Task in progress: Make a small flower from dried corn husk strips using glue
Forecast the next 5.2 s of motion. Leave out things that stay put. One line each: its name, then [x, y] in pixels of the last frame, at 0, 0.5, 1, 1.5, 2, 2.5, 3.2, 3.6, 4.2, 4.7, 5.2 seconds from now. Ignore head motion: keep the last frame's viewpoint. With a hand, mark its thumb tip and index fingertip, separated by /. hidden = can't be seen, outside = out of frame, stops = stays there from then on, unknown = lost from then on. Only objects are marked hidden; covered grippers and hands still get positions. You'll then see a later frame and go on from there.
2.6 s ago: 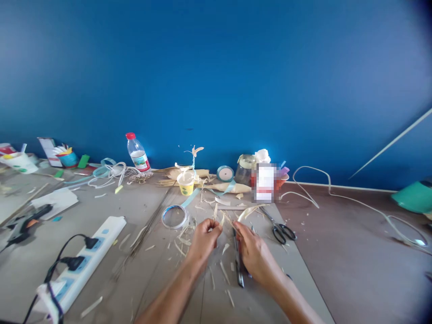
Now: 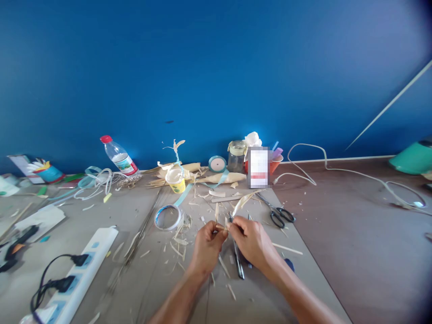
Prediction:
thin stem with corn husk petal: [217, 214] [222, 218] [224, 218] [212, 212] [213, 212] [212, 211] [209, 210] [207, 211] [207, 210] [203, 209] [199, 208]
small corn husk petal: [225, 229] [225, 233] [226, 235] [224, 222] [227, 220] [225, 219] [221, 218] [220, 217] [219, 217] [216, 215] [213, 215]
wooden skewer: [261, 240] [256, 242] [255, 241] [278, 233] [269, 244] [265, 242] [265, 241] [266, 240] [322, 212] [253, 212] [246, 210]
left hand: [229, 230]/[224, 237] [233, 235]/[227, 241] [234, 237]/[227, 241] [223, 229]/[218, 234] [225, 225]/[219, 232] [225, 225]/[219, 233] [222, 223]/[216, 229] [221, 223]/[215, 230] [220, 223]/[214, 229] [217, 220]/[211, 226] [212, 220]/[212, 226]
right hand: [231, 225]/[239, 239] [229, 227]/[242, 240] [230, 228]/[246, 240] [249, 216]/[259, 233] [235, 225]/[229, 229] [233, 222]/[233, 237] [240, 227]/[241, 240] [233, 226]/[244, 243] [327, 210]/[316, 207] [266, 207]/[260, 208] [248, 216]/[248, 221]

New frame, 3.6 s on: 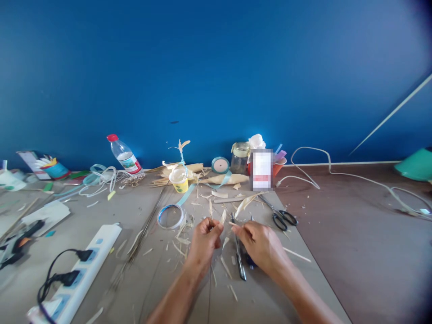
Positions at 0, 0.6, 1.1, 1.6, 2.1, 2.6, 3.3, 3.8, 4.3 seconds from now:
thin stem with corn husk petal: [211, 211] [211, 210] [207, 208] [203, 208] [212, 211] [214, 213] [214, 211] [220, 213] [209, 209]
small corn husk petal: [223, 217] [222, 217] [219, 215] [217, 215] [228, 219] [229, 222] [227, 221] [231, 224] [217, 218]
wooden skewer: [269, 241] [327, 214] [257, 213] [250, 211] [258, 213] [258, 215] [258, 213] [261, 214] [253, 209]
left hand: [225, 223]/[218, 230] [223, 223]/[217, 229] [220, 220]/[214, 226] [216, 220]/[215, 226] [227, 226]/[224, 230] [229, 228]/[227, 232] [228, 225]/[224, 230] [230, 227]/[228, 231] [221, 220]/[218, 225]
right hand: [236, 226]/[246, 244] [333, 212]/[322, 209] [270, 208]/[263, 209] [251, 217]/[251, 222] [233, 227]/[228, 225] [235, 224]/[231, 227] [235, 225]/[230, 221] [234, 226]/[232, 233] [234, 230]/[235, 241]

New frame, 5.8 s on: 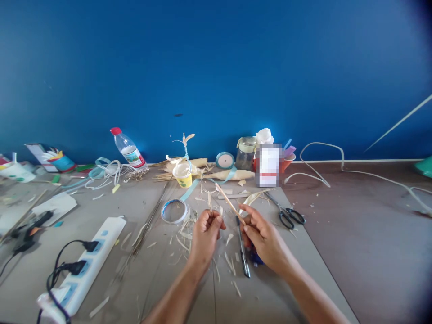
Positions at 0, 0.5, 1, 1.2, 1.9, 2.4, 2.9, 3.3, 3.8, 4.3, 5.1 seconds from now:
thin stem with corn husk petal: [210, 202] [218, 206] [222, 208] [224, 209] [231, 216] [221, 208] [221, 207] [228, 210] [231, 211] [233, 213] [223, 210]
small corn husk petal: [221, 212] [230, 218] [236, 221] [237, 224] [237, 226] [236, 219] [237, 218] [238, 222] [231, 224] [238, 219] [235, 217]
wooden skewer: [236, 212] [243, 222] [248, 231] [249, 231] [252, 232] [272, 206] [278, 227] stops
left hand: [221, 216]/[221, 220] [229, 222]/[228, 226] [234, 226]/[232, 231] [236, 230]/[235, 232] [234, 232]/[236, 239] [231, 223]/[229, 231] [233, 224]/[230, 230] [231, 221]/[239, 224] [236, 227]/[235, 222] [236, 224]/[237, 225] [232, 221]/[228, 230]
right hand: [244, 224]/[238, 211] [248, 225]/[237, 218] [238, 223]/[241, 238] [239, 221]/[249, 240] [243, 223]/[252, 245] [274, 203]/[269, 215] [242, 221]/[238, 222] [245, 215]/[246, 225] [240, 217]/[241, 224] [240, 218]/[240, 224] [239, 220]/[236, 217]

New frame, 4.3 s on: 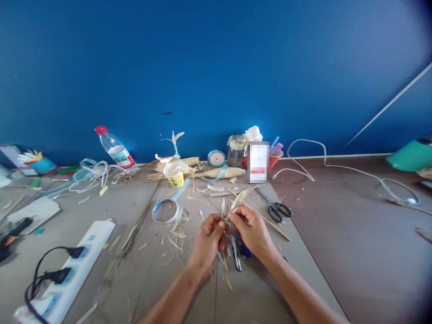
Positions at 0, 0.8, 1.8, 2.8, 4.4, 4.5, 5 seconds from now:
thin stem with corn husk petal: [223, 210] [214, 207] [208, 206] stops
small corn husk petal: [228, 216] [225, 214] [220, 211] hidden hidden hidden hidden
blue hot glue gun: [250, 248] [250, 248] [250, 248] [245, 241] [229, 229] [229, 229] [226, 232]
left hand: [226, 221]/[227, 221] [222, 218]/[218, 227] [216, 217]/[215, 223] [218, 220]/[218, 225] [212, 223]/[212, 224] stops
right hand: [230, 214]/[230, 220] [229, 217]/[226, 214] [261, 228]/[257, 218] [250, 259]/[241, 237] [237, 245]/[234, 238] [237, 245]/[232, 236] [235, 247]/[233, 241]

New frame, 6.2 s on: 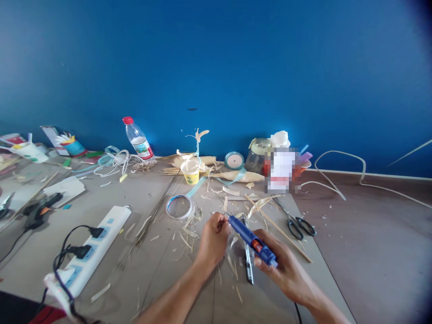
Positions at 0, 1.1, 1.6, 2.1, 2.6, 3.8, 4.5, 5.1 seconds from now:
thin stem with corn husk petal: [225, 206] [226, 207] [225, 207] [225, 207] [224, 206] [229, 210] [236, 213] [238, 213]
blue hot glue gun: [253, 241] [253, 242] [253, 241] [253, 242] [254, 243] [289, 275] stops
left hand: [227, 227]/[227, 229] [226, 227]/[226, 230] [226, 225]/[227, 227] [226, 225]/[227, 228] [226, 226]/[227, 228] [234, 226]/[234, 231] [237, 225]/[238, 221] [239, 226]/[237, 223]
right hand: [255, 259]/[251, 252] [254, 258]/[252, 251] [255, 257]/[254, 252] [254, 257]/[255, 254] [256, 259]/[252, 252] [254, 229]/[252, 223] [250, 217]/[249, 218] [247, 219]/[245, 219]

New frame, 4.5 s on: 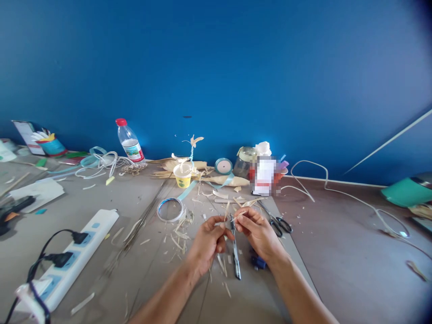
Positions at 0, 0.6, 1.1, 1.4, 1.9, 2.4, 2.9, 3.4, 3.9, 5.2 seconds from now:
right hand: [239, 216]/[238, 217] [236, 218]/[234, 218] [234, 225]/[232, 226] [231, 223]/[230, 223] [233, 214]/[237, 225] [232, 215]/[237, 226] [231, 215]/[237, 225] [232, 215]/[235, 225] [230, 218]/[230, 222] [226, 219]/[226, 222]

